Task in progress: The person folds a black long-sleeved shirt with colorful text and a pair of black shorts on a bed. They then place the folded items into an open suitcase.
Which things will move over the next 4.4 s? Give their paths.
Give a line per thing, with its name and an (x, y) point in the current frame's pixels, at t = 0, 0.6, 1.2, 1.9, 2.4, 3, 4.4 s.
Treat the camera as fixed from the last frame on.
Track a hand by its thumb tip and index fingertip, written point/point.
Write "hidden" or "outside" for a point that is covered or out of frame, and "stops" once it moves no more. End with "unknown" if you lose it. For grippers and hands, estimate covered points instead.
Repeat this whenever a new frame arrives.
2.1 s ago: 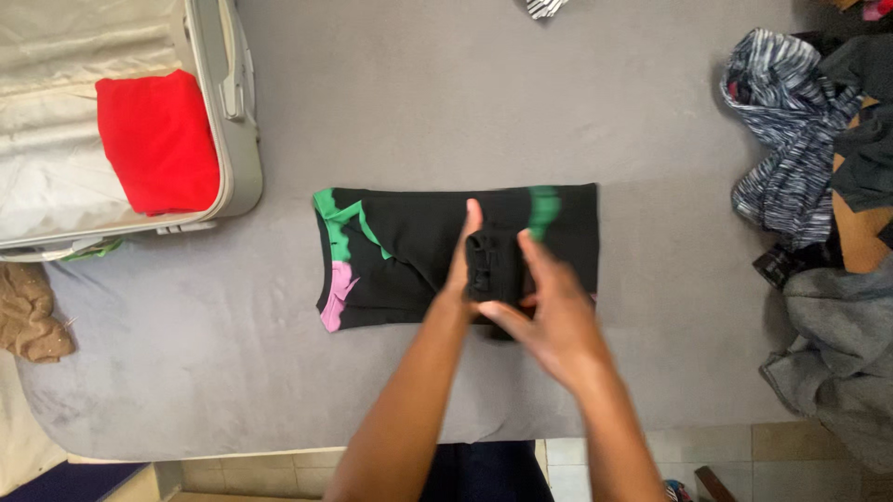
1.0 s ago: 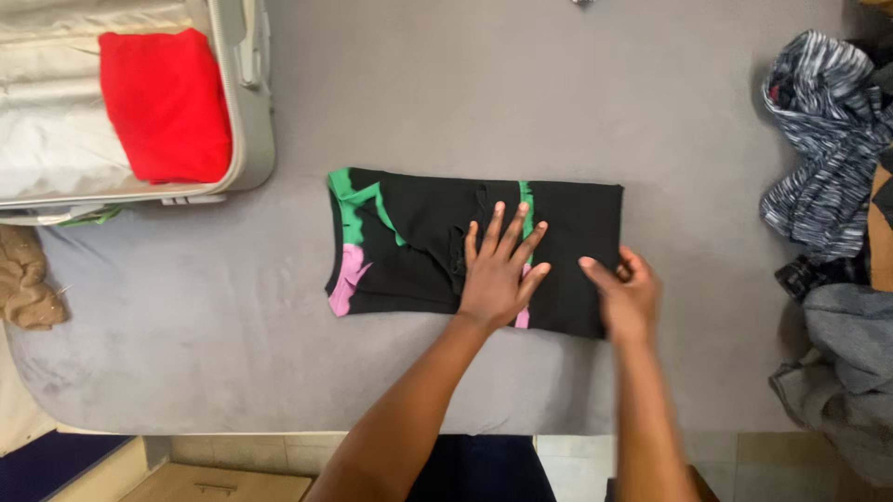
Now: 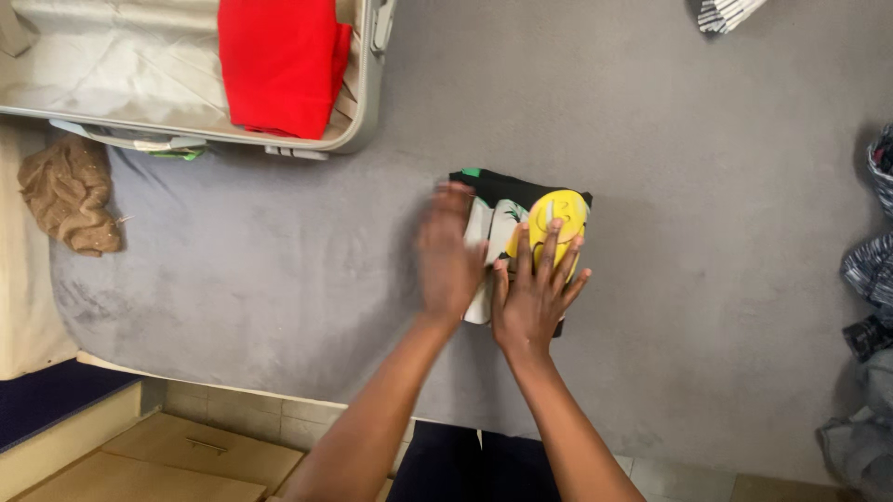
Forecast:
black shirt with colorful print: (513, 251) (504, 252) (285, 397) (200, 172) outside outside outside
left hand: (487, 250)/(462, 204) (492, 247)/(482, 204) (269, 393)/(299, 343) (147, 177)/(166, 144) (176, 88)/(167, 69) (202, 98)/(200, 84) (682, 409)/(687, 361)
right hand: (498, 262)/(527, 226) (534, 257)/(572, 236) outside (183, 213)/(250, 193) outside outside unknown

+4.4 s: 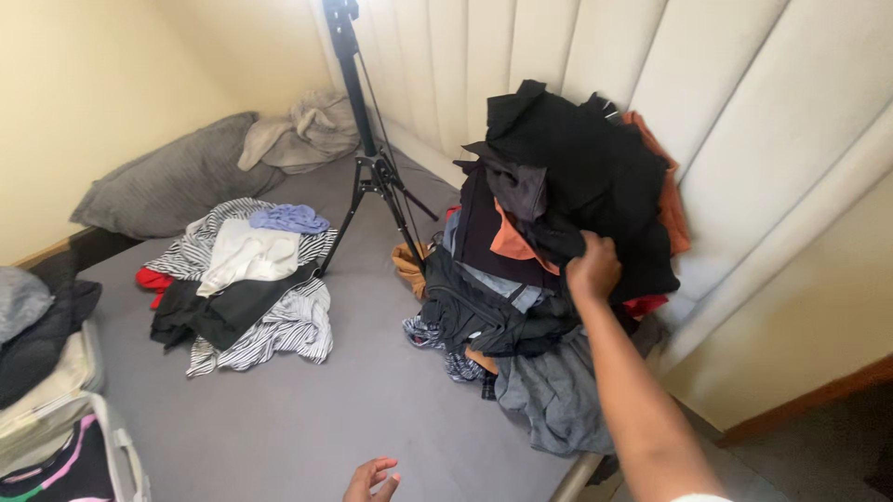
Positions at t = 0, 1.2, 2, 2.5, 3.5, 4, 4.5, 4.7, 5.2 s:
black shorts with drawstring: hidden (565, 155) (398, 423) outside outside outside outside outside outside
plain black garment: (579, 174) (451, 455) stops
left hand: (400, 466)/(386, 448) outside/(428, 496) (400, 436)/(393, 423) outside outside outside outside outside outside
right hand: (580, 255)/(586, 232) (540, 222)/(548, 194) (402, 429)/(392, 415) (399, 492)/outside (332, 481)/(313, 478) outside (304, 494)/(297, 499) outside outside

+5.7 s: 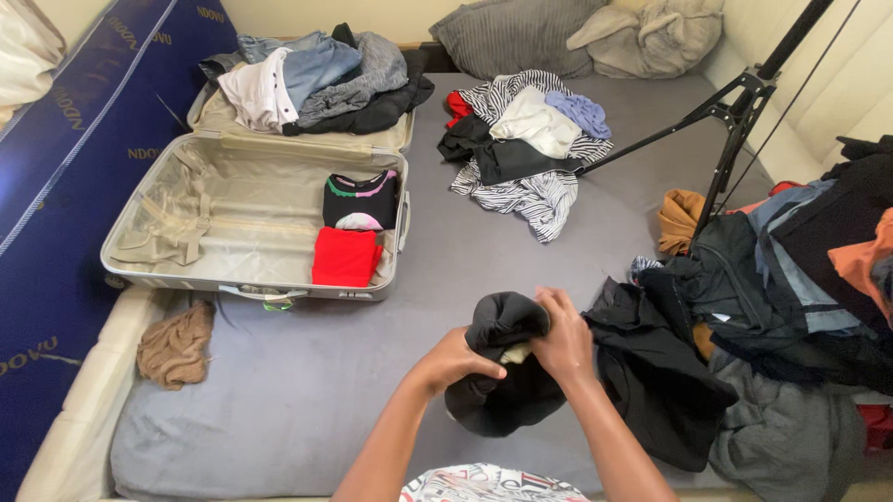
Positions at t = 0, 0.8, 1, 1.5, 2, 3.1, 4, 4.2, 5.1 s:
black shorts with drawstring: (505, 363) (481, 359) (494, 364) (479, 354) (471, 347) (562, 370) (511, 384) (492, 381) (504, 383)
left hand: (495, 368)/(498, 344) (457, 323)/(493, 325) (471, 336)/(506, 342) (436, 304)/(459, 311) (414, 310)/(436, 317) (432, 314)/(470, 328) (480, 329)/(501, 326) (448, 298)/(459, 311) (510, 355)/(502, 314)
right hand: (536, 330)/(533, 305) (509, 355)/(497, 348) (493, 356)/(484, 358) (558, 343)/(547, 345) (564, 327)/(607, 291) (668, 306)/(677, 297) (502, 368)/(485, 370) (532, 359)/(516, 363) (507, 308)/(507, 292)

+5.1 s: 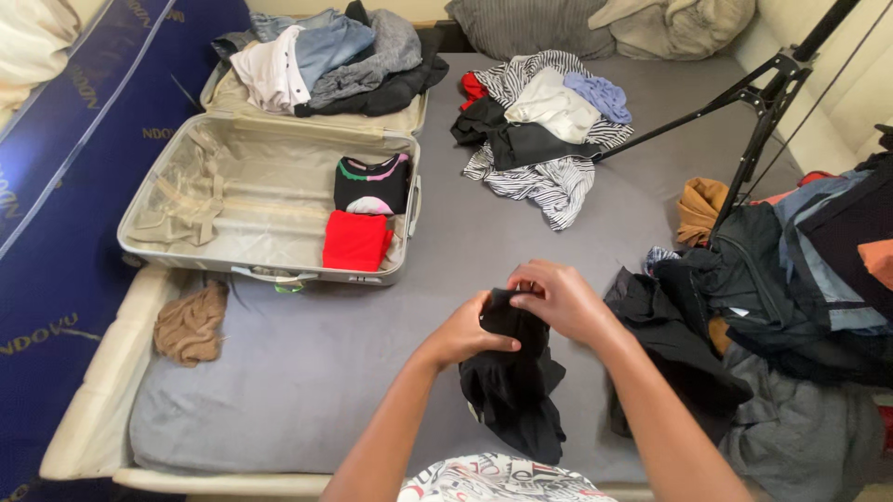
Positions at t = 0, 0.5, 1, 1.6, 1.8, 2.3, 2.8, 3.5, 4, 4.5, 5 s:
black shorts with drawstring: (511, 374) (540, 287) (458, 343) (469, 347) (470, 354) (471, 353) (493, 350) (502, 355) (503, 364) (494, 358) (481, 343)
left hand: (518, 347)/(511, 304) (445, 301)/(433, 293) (439, 265)/(471, 275) (406, 293)/(449, 297) (421, 299)/(464, 308) (424, 313)/(452, 316) (490, 375)/(503, 358) (483, 391)/(489, 372) (491, 399)/(485, 385) (457, 361)/(464, 344) (467, 345)/(481, 336)
right hand: (516, 300)/(516, 283) (672, 191)/(681, 170) (500, 359)/(509, 316) (507, 347)/(514, 345) (474, 362)/(480, 345) (516, 340)/(512, 324) (489, 336)/(482, 329) (496, 339)/(495, 332) (503, 366)/(499, 359) (531, 377)/(520, 371) (502, 384)/(500, 342)

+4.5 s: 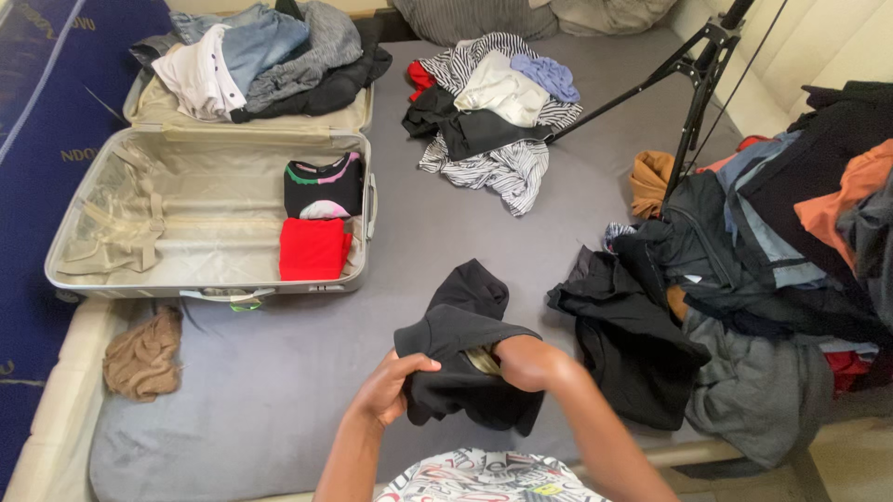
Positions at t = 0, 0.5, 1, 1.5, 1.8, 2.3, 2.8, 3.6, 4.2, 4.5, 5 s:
black shorts with drawstring: (469, 351) (454, 339) (451, 349) (468, 353) (469, 355) (471, 354) (471, 355) (475, 356) (472, 365) (453, 332) (431, 349)
left hand: (432, 362)/(437, 342) (439, 346)/(453, 333) (409, 337)/(378, 317) (481, 340)/(485, 335) (477, 342)/(480, 340) (476, 338)/(479, 341) (476, 336)/(481, 340) (437, 327)/(441, 330) (439, 341)/(450, 312) (435, 361)/(458, 368) (323, 411)/(320, 390)
right hand: (508, 365)/(497, 360) (480, 375)/(474, 334) (503, 337)/(511, 325) (496, 351)/(500, 338) (491, 360)/(495, 341) (484, 357)/(498, 346) (486, 353)/(499, 344) (517, 341)/(525, 354) (506, 436)/(501, 429) (485, 321)/(484, 266) (535, 286)/(534, 282)

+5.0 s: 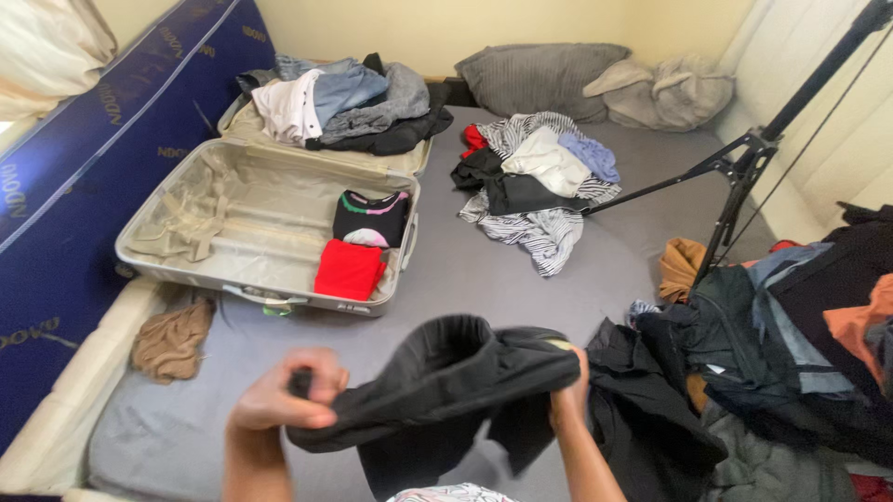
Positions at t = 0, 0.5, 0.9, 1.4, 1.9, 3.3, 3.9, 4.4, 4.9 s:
black shorts with drawstring: (449, 390) (511, 373) (498, 392) (521, 402) (519, 408) (509, 406) (502, 396) (506, 388) (524, 367)
left hand: (346, 424)/(346, 405) (468, 359)/(476, 358) (454, 383)/(454, 374) (510, 368)/(515, 373) (502, 369)/(494, 365) (462, 366)/(461, 366) (499, 349)/(498, 336) (501, 337)/(511, 327) (529, 345)/(526, 324)
right hand: (557, 349)/(556, 346) (522, 354)/(528, 328) (581, 349)/(596, 352) (529, 360)/(553, 354) (558, 372)/(555, 350) (555, 374)/(560, 362) (559, 350)/(554, 320) (533, 335)/(535, 313) (565, 279)/(556, 268)

